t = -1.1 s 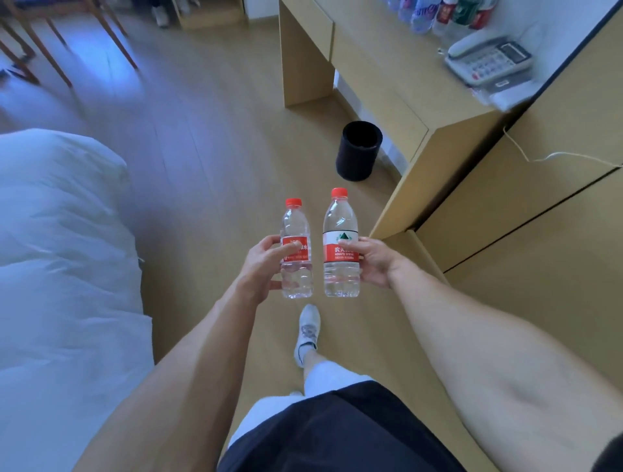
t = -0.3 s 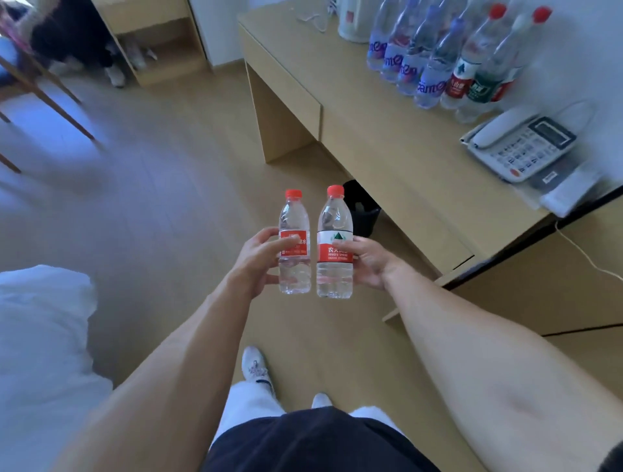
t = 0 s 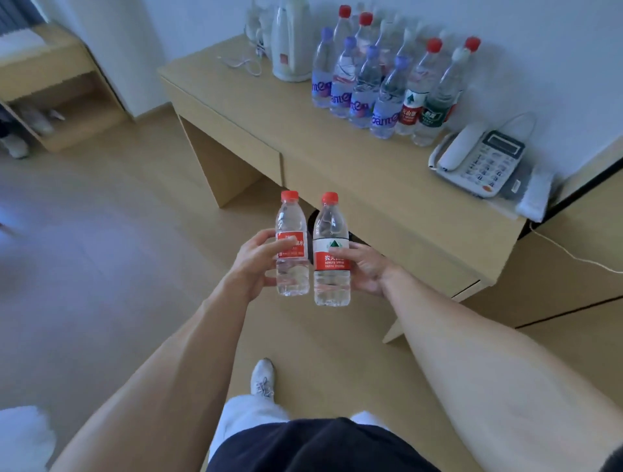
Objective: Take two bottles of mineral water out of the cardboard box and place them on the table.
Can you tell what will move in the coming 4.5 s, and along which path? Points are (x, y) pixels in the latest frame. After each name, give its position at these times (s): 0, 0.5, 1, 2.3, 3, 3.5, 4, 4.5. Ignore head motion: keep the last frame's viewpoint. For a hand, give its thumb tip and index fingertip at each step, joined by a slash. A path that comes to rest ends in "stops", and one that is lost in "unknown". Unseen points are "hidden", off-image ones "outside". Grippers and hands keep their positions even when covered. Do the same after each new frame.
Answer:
small red-capped water bottle with red label: (291, 245) (318, 181) (365, 145) (382, 124) (387, 112) (405, 99) stops
red-capped water bottle with red and white label: (331, 252) (361, 191) (407, 146) (409, 144) (406, 134) (406, 136) (405, 130) (426, 118)
left hand: (295, 241)/(291, 235) (321, 178)/(323, 176) (365, 145)/(368, 140) (378, 131)/(390, 111) (402, 99)/(411, 89) (422, 77)/(424, 73) (421, 77)/(426, 73) (415, 82)/(430, 67)
right hand: (326, 255)/(319, 250) (353, 193)/(354, 192) (399, 145)/(401, 145) (392, 157)/(414, 141) (393, 141)/(416, 129) (397, 148)/(420, 125) (401, 124)/(422, 111) (427, 110)/(441, 100)

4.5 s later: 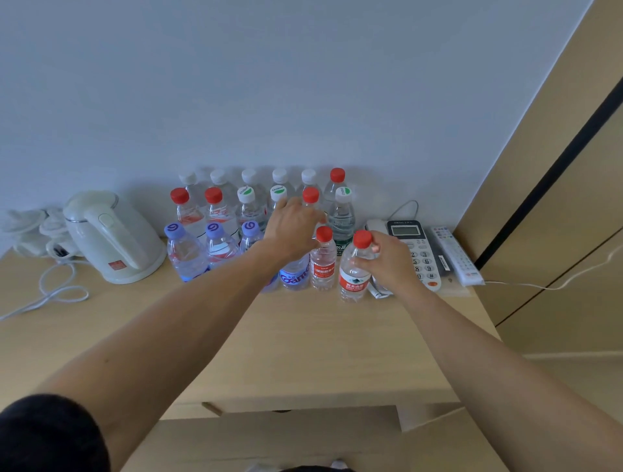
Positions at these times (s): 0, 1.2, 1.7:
red-capped water bottle with red and white label: (355, 269) (351, 256) (352, 256)
right hand: (352, 262)/(357, 244) (347, 252)/(359, 231) (350, 240)/(362, 219)

